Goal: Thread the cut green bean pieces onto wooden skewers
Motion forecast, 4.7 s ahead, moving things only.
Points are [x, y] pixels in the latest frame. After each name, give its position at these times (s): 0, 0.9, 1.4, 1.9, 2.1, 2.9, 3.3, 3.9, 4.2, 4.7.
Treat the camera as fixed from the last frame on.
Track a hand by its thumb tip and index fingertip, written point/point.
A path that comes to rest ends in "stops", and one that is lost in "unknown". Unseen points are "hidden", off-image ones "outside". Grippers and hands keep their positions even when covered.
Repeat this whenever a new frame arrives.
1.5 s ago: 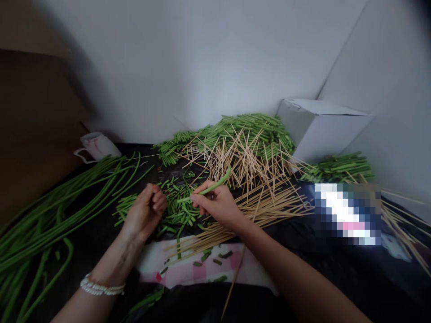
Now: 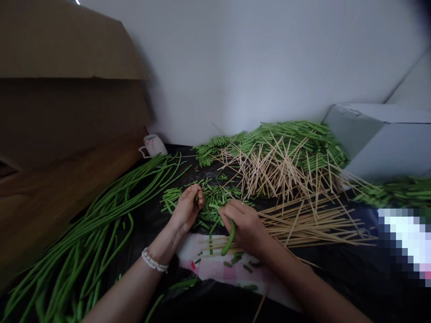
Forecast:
green bean: [231, 230] [234, 199] [226, 220] [227, 206] [229, 201] [221, 206] [219, 205] [206, 204] [201, 207] hidden
left hand: [206, 185]/[205, 192] [223, 200]/[221, 209] [207, 186]/[205, 195] [222, 200]/[219, 209] [224, 203]/[224, 211] [223, 204]/[220, 213] [218, 198]/[218, 209] [223, 203]/[223, 203] [208, 193]/[209, 195] [179, 169]/[183, 175]
right hand: [226, 212]/[222, 221] [229, 200]/[232, 201] [227, 214]/[225, 224] [224, 207]/[226, 206] [228, 202]/[231, 202] [227, 210]/[226, 217] [227, 202]/[224, 212] [222, 209]/[224, 186] [226, 210]/[222, 199] [225, 219]/[217, 210]

